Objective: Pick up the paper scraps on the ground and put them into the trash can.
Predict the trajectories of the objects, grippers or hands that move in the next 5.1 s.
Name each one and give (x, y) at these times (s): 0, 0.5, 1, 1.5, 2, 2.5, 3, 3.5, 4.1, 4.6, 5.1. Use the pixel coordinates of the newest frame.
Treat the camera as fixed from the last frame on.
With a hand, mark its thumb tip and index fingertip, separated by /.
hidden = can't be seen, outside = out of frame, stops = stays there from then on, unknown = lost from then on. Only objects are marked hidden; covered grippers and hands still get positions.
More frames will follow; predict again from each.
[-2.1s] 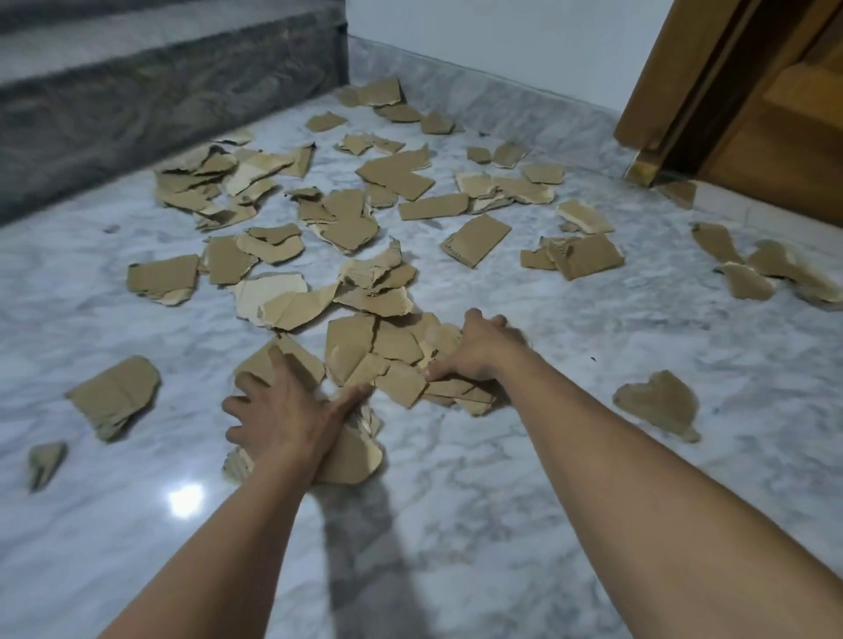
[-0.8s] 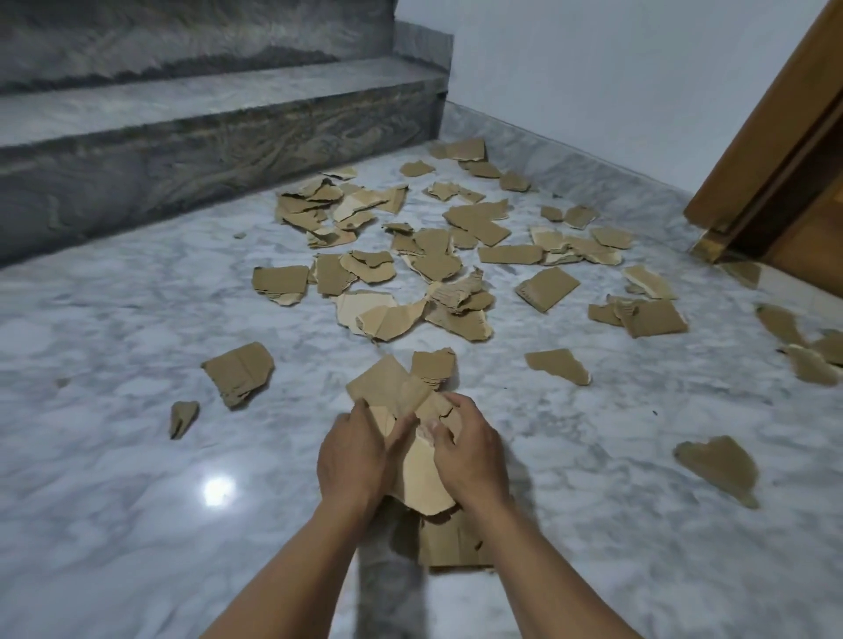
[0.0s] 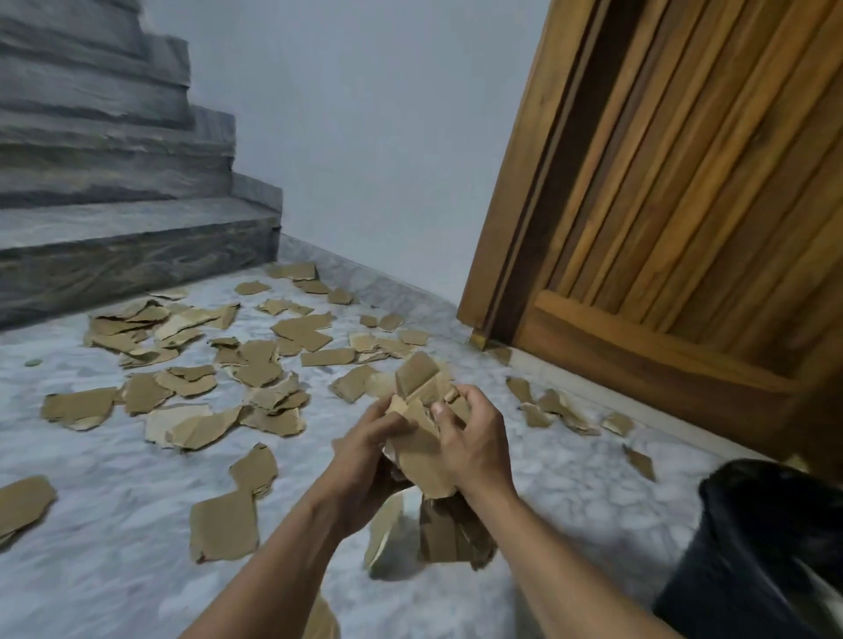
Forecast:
bunch of torn cardboard scraps: (421, 428) outside outside hidden hidden hidden hidden hidden hidden hidden hidden
bunch of torn cardboard scraps: (224, 399) (224, 399) (224, 399) (224, 399) (224, 399) (224, 399) (195, 436) (216, 414) (215, 399) (225, 418) (225, 406)
left hand: (414, 429)/(423, 398) outside/(800, 352) (799, 518)/(788, 482) (434, 582)/(403, 535) outside/(286, 605) (175, 549)/(101, 507) (151, 478)/(92, 425) (191, 420)/(176, 408) (189, 368)/(169, 368) (207, 415)/(180, 376) (214, 406)/(194, 384)
right hand: (438, 400)/(444, 390) outside outside (525, 517)/(530, 475) (398, 558)/(444, 490) (258, 507)/(298, 432) (225, 475)/(243, 399) (245, 431)/(251, 392) (224, 379)/(267, 365) (224, 424)/(268, 387) (232, 381)/(261, 372)

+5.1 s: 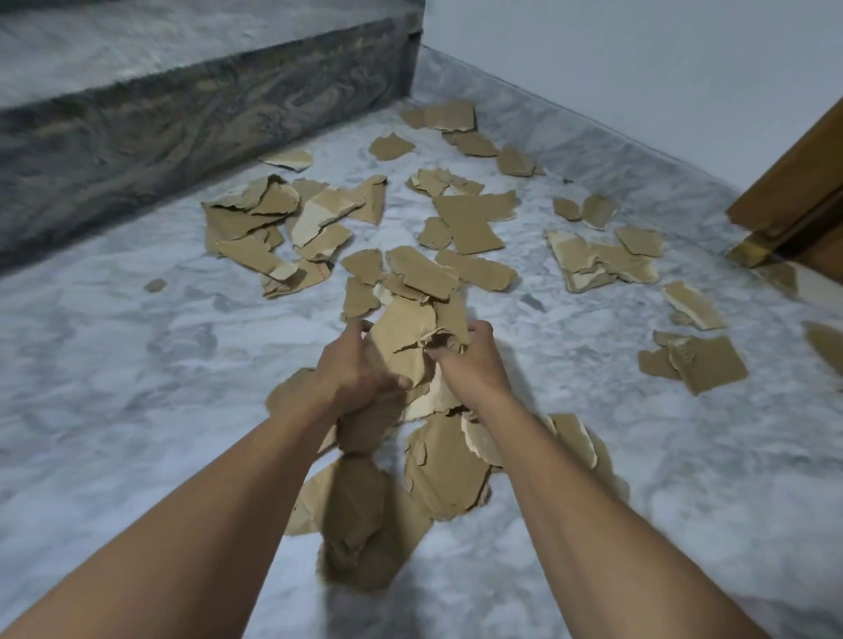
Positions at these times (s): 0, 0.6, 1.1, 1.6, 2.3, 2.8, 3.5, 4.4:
bunch of torn cardboard scraps: (411, 358) (474, 366) outside hidden hidden hidden hidden hidden
bunch of torn cardboard scraps: outside outside outside outside outside outside outside (803, 352)
left hand: (415, 382)/(373, 333) (480, 392)/(448, 305) outside unknown
right hand: (437, 343)/(467, 320) (510, 362)/(543, 311) outside unknown

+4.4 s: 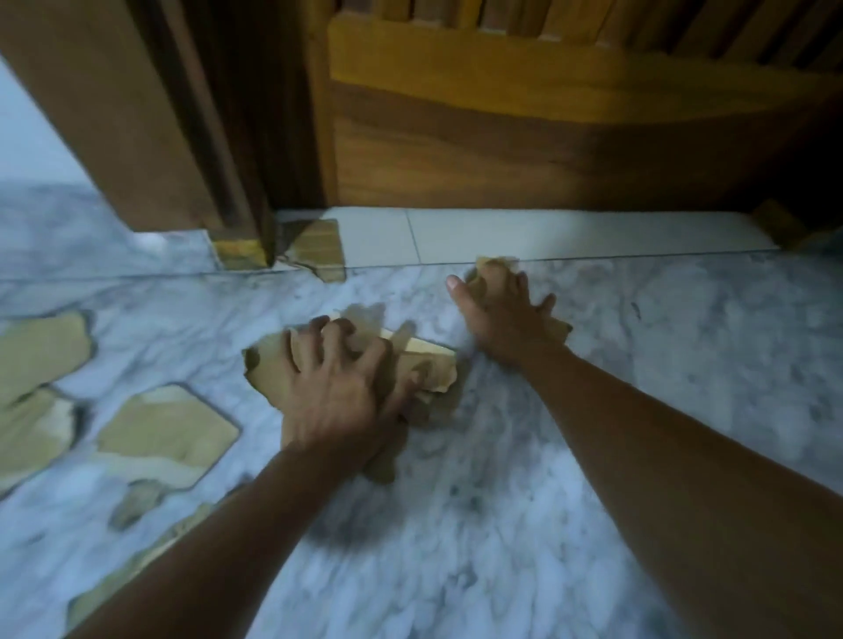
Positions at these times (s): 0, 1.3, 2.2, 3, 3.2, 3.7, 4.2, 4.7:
bunch of torn cardboard scraps: (375, 372) outside outside outside hidden hidden hidden hidden
left hand: (417, 373)/(387, 347) outside/(20, 577) outside outside unknown
right hand: (451, 281)/(469, 263) (119, 609)/(178, 536) outside outside unknown

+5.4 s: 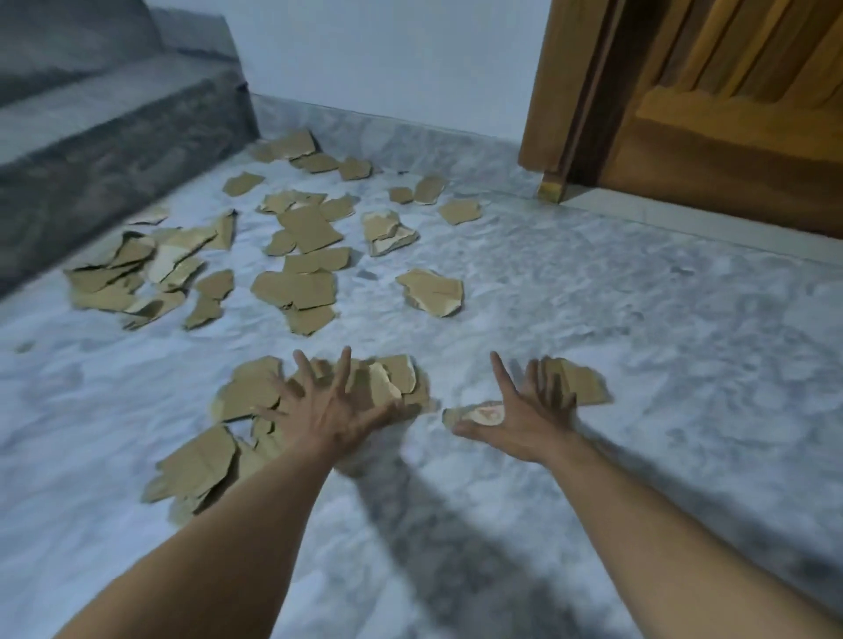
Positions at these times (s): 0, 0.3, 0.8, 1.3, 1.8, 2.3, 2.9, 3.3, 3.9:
bunch of torn cardboard scraps: (362, 389) (331, 389) (305, 403) (300, 403) (338, 397) (446, 395) (686, 275) outside outside
small stack of cardboard scraps: (198, 468) (198, 468) (198, 445) (212, 430) (250, 407) (325, 395) (490, 327) outside outside
left hand: (401, 395)/(344, 343) (328, 396)/(268, 346) (260, 369)/(192, 335) (264, 399)/(218, 354) (312, 392)/(284, 332) (366, 401)/(333, 358) (538, 282)/(517, 234) outside outside
right hand: (448, 423)/(494, 349) (406, 349)/(448, 306) (296, 433)/(317, 356) (292, 420)/(326, 330) (317, 414)/(339, 370) (423, 405)/(449, 373) (698, 284)/(699, 245) outside outside

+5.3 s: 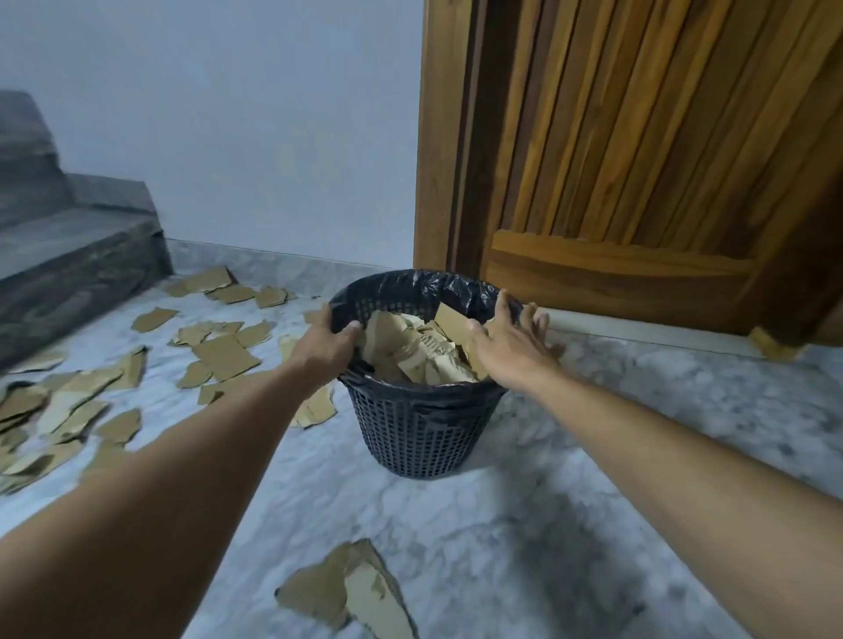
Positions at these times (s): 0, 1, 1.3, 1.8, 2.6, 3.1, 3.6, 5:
black mesh trash can: (421, 378) (401, 408) stops
bunch of torn cardboard scraps: (46, 419) (46, 419) (46, 419) (125, 417) (149, 434) (136, 449) (136, 463) (184, 472)
left hand: (360, 319)/(348, 306) (146, 493)/(89, 472) (59, 445)/outside (101, 400)/(75, 412) (135, 409)/(81, 412) (116, 434)/(59, 424) (158, 459)/(70, 449) (164, 461)/(150, 445)
right hand: (472, 319)/(504, 293) (221, 462)/(280, 418) (194, 429)/(247, 385) (150, 418)/(173, 394) (143, 424)/(186, 377) (119, 393)/(175, 380) (109, 404)/(147, 393) (194, 443)/(218, 422)

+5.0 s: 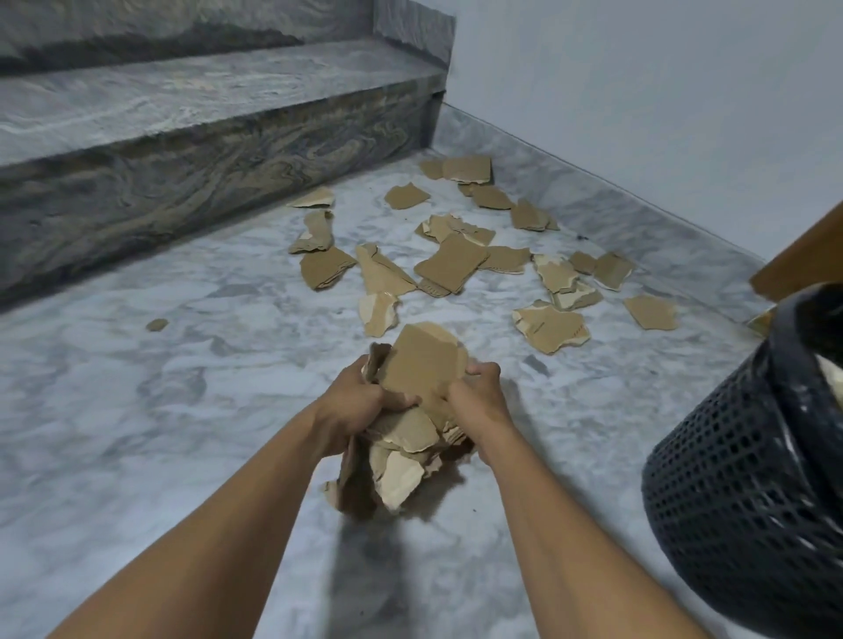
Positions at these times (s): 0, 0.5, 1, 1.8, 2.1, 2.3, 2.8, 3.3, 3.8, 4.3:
bunch of torn cardboard scraps: (411, 406) (535, 298) outside outside outside outside hidden hidden hidden hidden
bunch of torn cardboard scraps: (428, 270) (428, 270) (428, 270) (428, 270) (428, 270) (428, 270) (428, 270) (434, 266) (402, 265) (382, 265)
left hand: (415, 405)/(399, 369) (545, 285)/(514, 167) outside outside (500, 383)/(451, 326) (438, 446)/(406, 398) (410, 368)/(393, 327) (411, 286)/(386, 230) (414, 277)/(367, 247) (394, 268)/(326, 237)
right hand: (442, 391)/(466, 372) (567, 293)/(652, 209) outside outside (644, 244)/(665, 202) (496, 303)/(526, 276) (489, 321)/(539, 309) (523, 281)/(573, 270) (431, 256)/(467, 262) (397, 249)/(456, 242)

